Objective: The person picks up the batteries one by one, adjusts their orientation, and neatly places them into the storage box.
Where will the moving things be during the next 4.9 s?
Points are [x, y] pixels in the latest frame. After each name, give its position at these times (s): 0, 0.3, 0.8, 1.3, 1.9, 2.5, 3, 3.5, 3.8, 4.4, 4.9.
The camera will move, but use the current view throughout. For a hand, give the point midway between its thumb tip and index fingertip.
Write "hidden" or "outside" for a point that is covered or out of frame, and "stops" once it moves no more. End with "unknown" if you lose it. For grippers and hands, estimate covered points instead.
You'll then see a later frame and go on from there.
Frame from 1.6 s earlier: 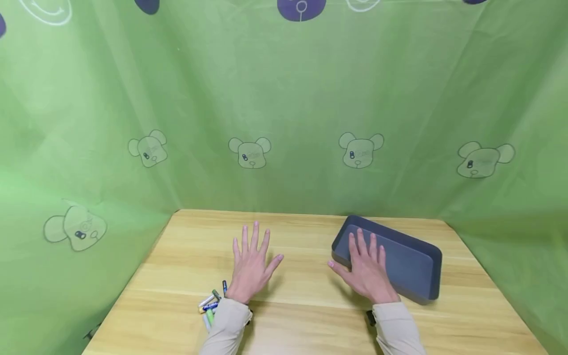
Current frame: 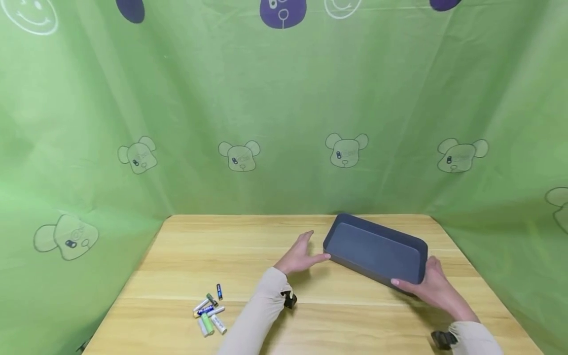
dark gray storage tray: [375, 250] [375, 250] [375, 250] [375, 252] [373, 252] [367, 251] [355, 251] [337, 250] [326, 249] [303, 249] [292, 251]
left hand: [334, 240] [337, 241] [355, 246] [358, 250] [352, 244] [343, 247] [331, 249] [314, 251] [305, 253] [282, 255] [272, 259]
right hand: [427, 264] [428, 269] [422, 270] [421, 272] [423, 269] [416, 268] [403, 264] [384, 260] [372, 258] unknown

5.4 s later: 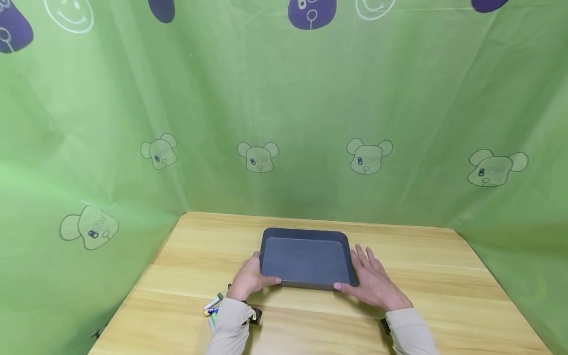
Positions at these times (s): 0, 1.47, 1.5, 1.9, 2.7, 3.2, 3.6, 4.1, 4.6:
slim blue battery: [231, 291] [231, 291] [231, 291] [231, 291] [231, 291] [233, 286] [241, 271] [247, 255] [258, 245]
left hand: [285, 265] [273, 250] [272, 249] [252, 262] [247, 291] [250, 289] [256, 273] [263, 257] [273, 246]

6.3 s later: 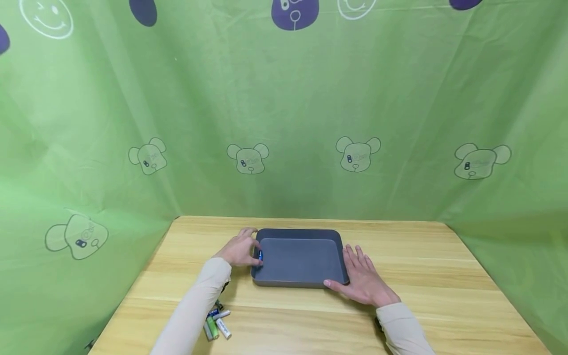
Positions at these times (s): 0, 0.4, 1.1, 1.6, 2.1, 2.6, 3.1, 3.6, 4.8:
left hand: [276, 256] [275, 257] [276, 256] [271, 245] [252, 256] [239, 285] [235, 306] [242, 311] [247, 311]

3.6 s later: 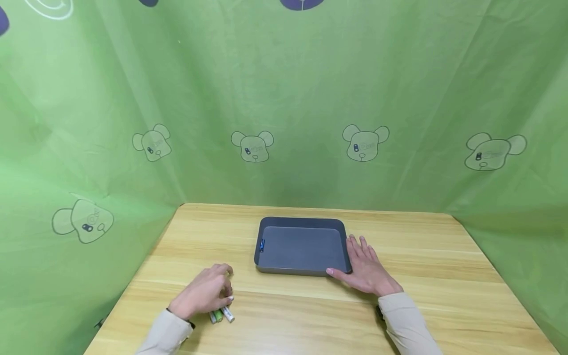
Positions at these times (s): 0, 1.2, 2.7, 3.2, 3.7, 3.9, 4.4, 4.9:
slim white battery: hidden [234, 296] [260, 243] [264, 242] stops
left hand: [246, 298] [250, 298] [275, 244] [279, 243] stops

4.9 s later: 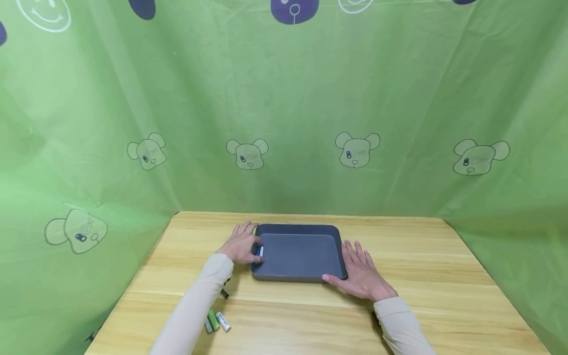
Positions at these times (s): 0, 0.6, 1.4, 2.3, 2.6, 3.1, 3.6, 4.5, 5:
blue and gold battery: [206, 300] [206, 300] [206, 300] [207, 300] [209, 295] [225, 270] [242, 252] [264, 248] [267, 251]
left hand: [277, 251] [253, 242] [223, 278] [223, 301] [225, 297] [241, 272] [258, 253] [279, 248] [282, 252]

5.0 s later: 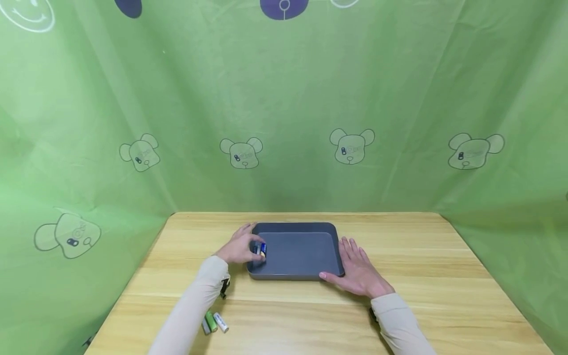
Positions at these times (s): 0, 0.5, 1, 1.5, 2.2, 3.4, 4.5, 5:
slim white battery: [200, 299] [200, 299] [200, 299] [200, 299] [200, 299] hidden [208, 264] [236, 249]
left hand: [279, 251] [278, 251] [277, 251] [276, 244] [237, 245] [216, 294] [225, 266] [251, 250]

